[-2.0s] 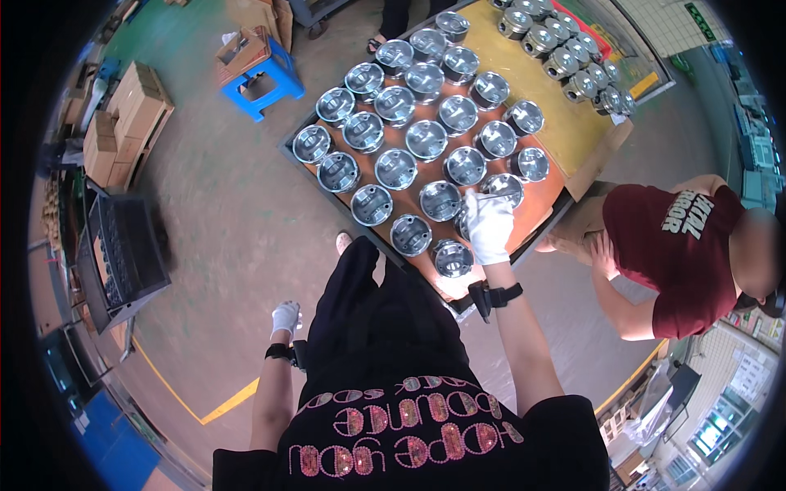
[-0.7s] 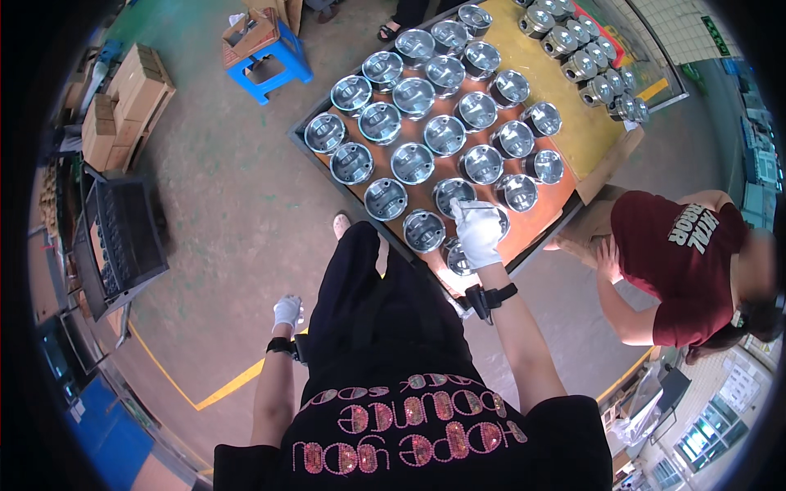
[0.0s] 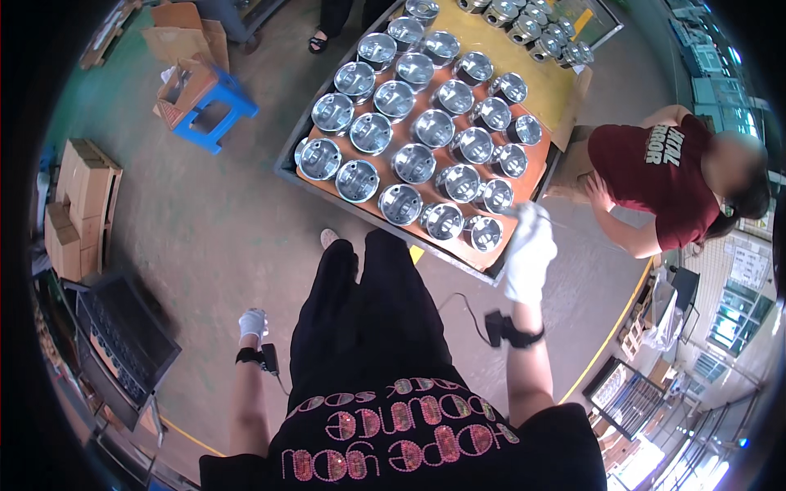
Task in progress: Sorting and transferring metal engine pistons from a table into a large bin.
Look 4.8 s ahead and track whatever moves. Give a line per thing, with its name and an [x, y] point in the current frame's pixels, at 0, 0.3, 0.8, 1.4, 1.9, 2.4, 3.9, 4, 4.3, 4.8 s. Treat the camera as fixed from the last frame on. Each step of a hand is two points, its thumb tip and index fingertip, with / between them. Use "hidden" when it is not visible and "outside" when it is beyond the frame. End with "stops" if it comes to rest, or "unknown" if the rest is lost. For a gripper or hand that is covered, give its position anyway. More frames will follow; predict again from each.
thin metal rod: [485, 169] [490, 161] [464, 140] [468, 158] [446, 181] [412, 124] [401, 136] [400, 134] [394, 82] [371, 70]
left hand: [261, 316]/[260, 316] [255, 299]/[257, 301] [288, 311]/[290, 313] [281, 303]/[285, 305] [279, 298]/[283, 300] [286, 311]/[290, 314] [283, 304]/[288, 308] [283, 305]/[288, 308] [287, 313]/[288, 314] [287, 314]/[290, 314]
right hand: [529, 212]/[528, 207] [464, 160]/[471, 168] [438, 140]/[452, 142] [442, 156]/[445, 160] [423, 177]/[430, 178] [391, 127]/[405, 135] [375, 136]/[385, 139] [376, 133]/[386, 137] [360, 89]/[389, 95] [346, 79]/[369, 79]

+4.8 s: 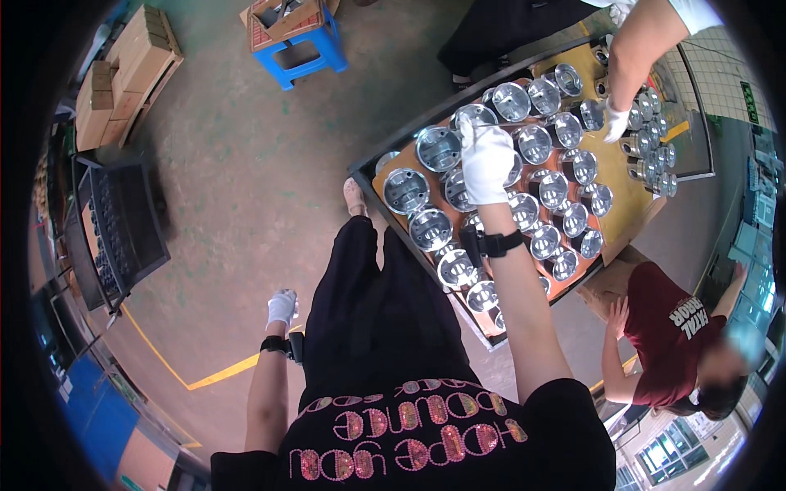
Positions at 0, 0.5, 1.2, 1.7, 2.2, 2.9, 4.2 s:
thin metal rod: [491, 126] [454, 113] [443, 147] [538, 119] [528, 123] [504, 93] [454, 154]
right hand: [464, 122]/[484, 133] [429, 121]/[450, 135] [422, 151]/[441, 160] [504, 111]/[518, 130] [505, 114]/[515, 125] [483, 91]/[502, 110] [423, 155]/[441, 161]

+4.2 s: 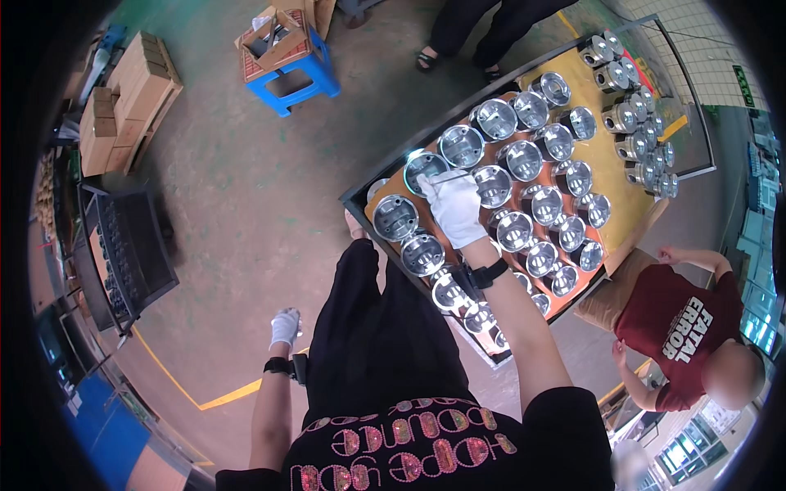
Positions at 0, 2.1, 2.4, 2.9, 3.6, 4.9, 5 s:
thin metal rod: [450, 179] [534, 198] [509, 194] [587, 245] [584, 256] [531, 251] [534, 250]
left hand: [292, 311]/[296, 314] [297, 310]/[300, 316] [292, 313]/[295, 319] [296, 315]/[296, 316] [306, 318]/[305, 317] [307, 311]/[305, 314] [308, 306]/[307, 313]
right hand: [418, 182]/[437, 187] [509, 191]/[518, 195] [488, 187]/[501, 201] [558, 227]/[563, 229] [564, 241]/[564, 251] [516, 239]/[519, 252] [518, 241]/[521, 252]

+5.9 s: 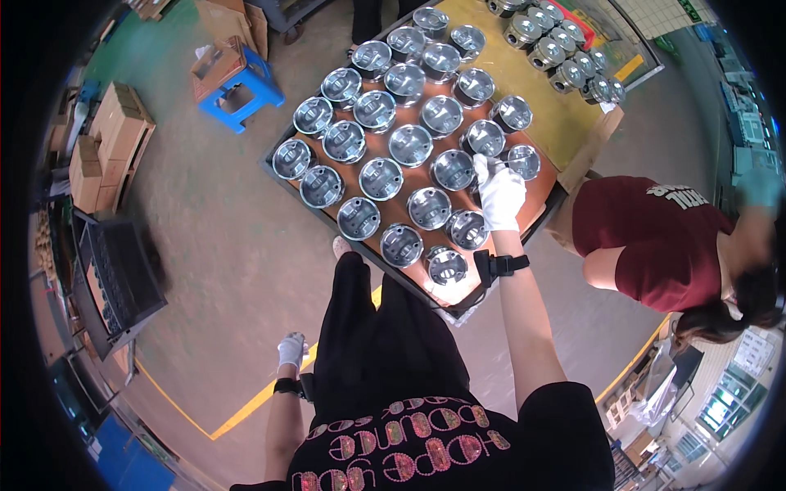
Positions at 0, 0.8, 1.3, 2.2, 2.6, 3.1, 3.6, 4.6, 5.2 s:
thin metal rod: [504, 162] [524, 155] [486, 173] [544, 178] [570, 194] [544, 197] [530, 208] [585, 162] [560, 168]
left hand: [299, 339]/[300, 339] [316, 358]/[315, 355] [311, 358]/[309, 355] [301, 356]/[298, 352] [300, 347]/[299, 343] [298, 349]/[298, 344] [294, 349]/[294, 347] [281, 347]/[281, 343] [285, 342]/[284, 336]
right hand: [476, 159]/[501, 178] [493, 153]/[508, 161] [465, 175]/[478, 184] [517, 174]/[528, 188] [543, 190]/[547, 195] [525, 196]/[530, 202] [503, 204]/[517, 214] [560, 151]/[561, 166] [536, 164]/[541, 177]

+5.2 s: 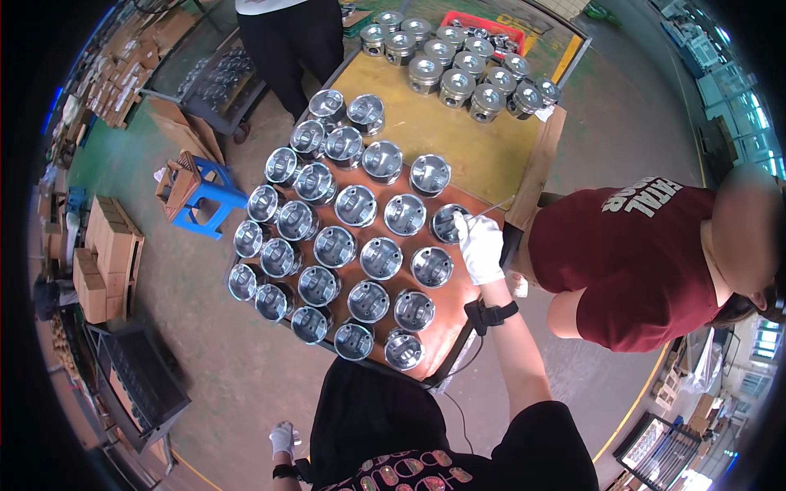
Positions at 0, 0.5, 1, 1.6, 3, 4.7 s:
thin metal rod: [486, 210] [465, 222] [436, 193] [414, 188] [404, 191] [397, 207]
left hand: [291, 432]/[290, 427] [291, 431]/[290, 427] [291, 432]/[292, 428] [295, 436]/[294, 432] [247, 396]/[250, 399] [223, 368]/[227, 375]
right hand: [457, 218]/[468, 227] [441, 225]/[455, 236] [418, 197]/[433, 207] [398, 190]/[418, 192] [373, 195]/[395, 207] [372, 216]/[378, 208]

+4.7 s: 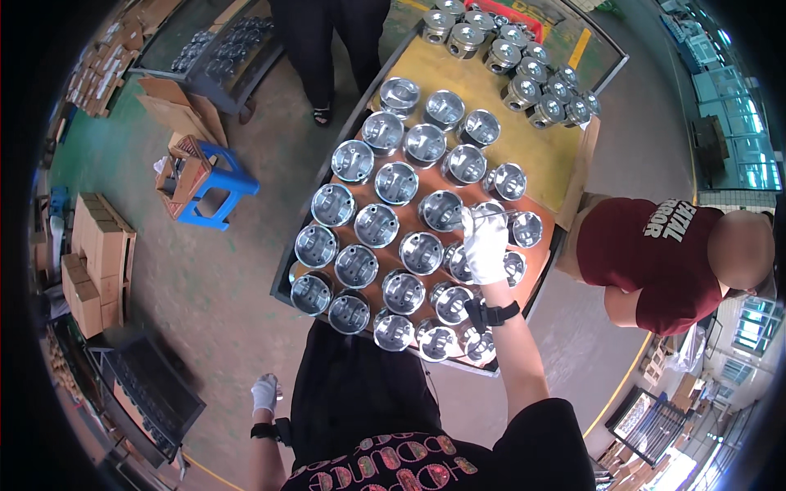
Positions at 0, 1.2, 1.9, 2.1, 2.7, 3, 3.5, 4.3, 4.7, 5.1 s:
thin metal rod: [491, 215] [488, 227] [493, 224] [474, 199] [432, 183] [466, 156] [442, 139] [399, 149] [373, 145] [395, 115]
right hand: [466, 222]/[470, 213] [461, 222]/[468, 224] [462, 217]/[467, 219] [447, 199]/[449, 195] [412, 189]/[431, 190] [441, 160]/[450, 161] [416, 147]/[426, 144] [377, 159]/[396, 157] [355, 150]/[377, 146] [368, 123]/[393, 125]

